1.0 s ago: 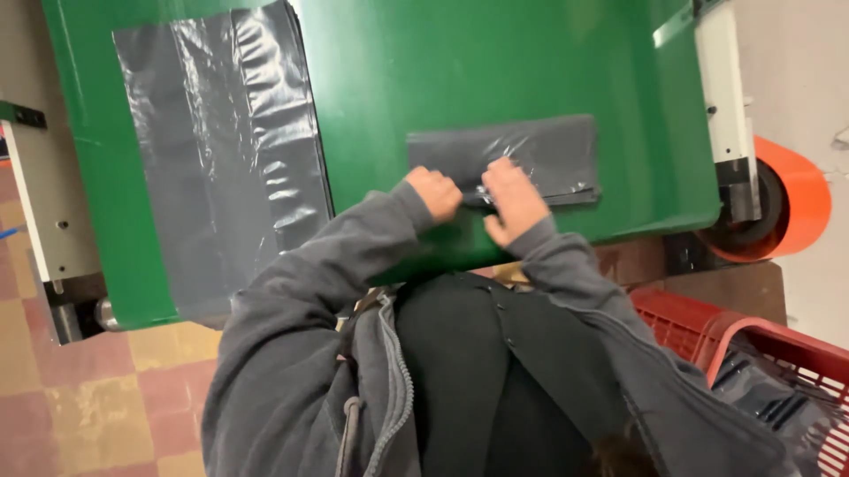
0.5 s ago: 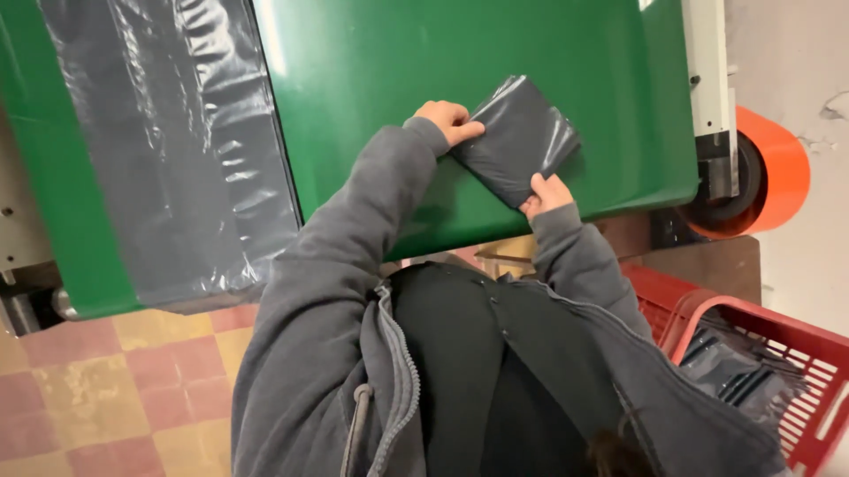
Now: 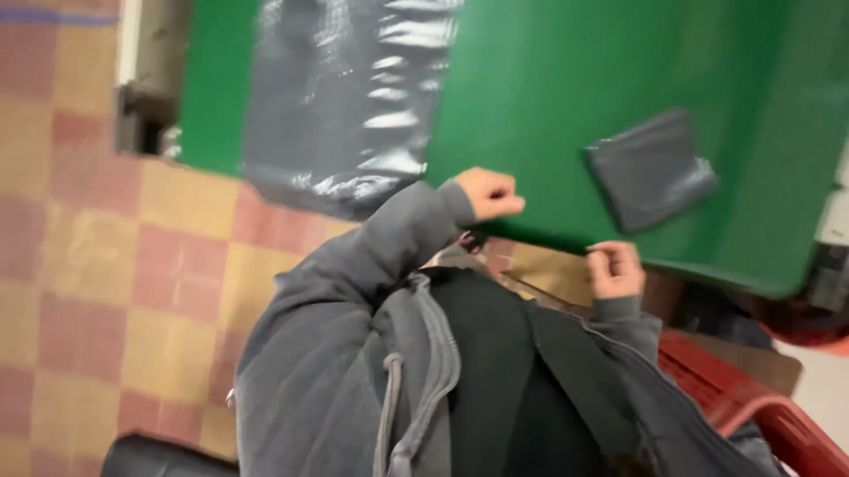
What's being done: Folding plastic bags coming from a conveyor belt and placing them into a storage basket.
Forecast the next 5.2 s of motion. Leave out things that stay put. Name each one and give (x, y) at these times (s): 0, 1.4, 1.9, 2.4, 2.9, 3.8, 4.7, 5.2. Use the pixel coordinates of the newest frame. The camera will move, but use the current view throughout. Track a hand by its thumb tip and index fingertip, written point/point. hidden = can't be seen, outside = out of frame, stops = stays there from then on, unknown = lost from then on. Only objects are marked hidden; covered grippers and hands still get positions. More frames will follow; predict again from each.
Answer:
dark gray plastic bag: (650, 170) (650, 170) (650, 170) (650, 170) (650, 170) (650, 170) (629, 128) (663, 281)
dark gray plastic bag: (348, 95) (466, 22) (456, 31) (448, 57) (464, 79) (616, 137) (613, 111) (675, 264)
left hand: (517, 204)/(499, 202) outside outside (368, 17)/(376, 6) (415, 126)/(411, 122) (607, 110)/(599, 91) (620, 103)/(617, 86) (717, 310)/(762, 305)
right hand: (592, 255)/(595, 250) outside outside (502, 101)/(496, 91) (416, 139)/(412, 110) (633, 157)/(655, 153) (673, 146)/(716, 140) unknown

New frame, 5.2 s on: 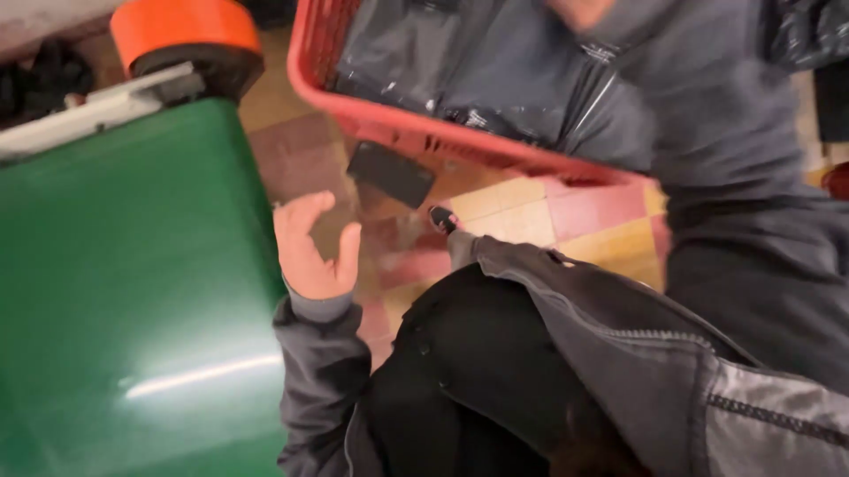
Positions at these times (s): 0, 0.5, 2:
dark gray plastic bag: (409, 129) (597, 36) hidden
dark gray plastic bag: (403, 123) (601, 24) hidden
left hand: (353, 223)/(323, 197) (356, 251)/(341, 235) (334, 269)/(294, 249)

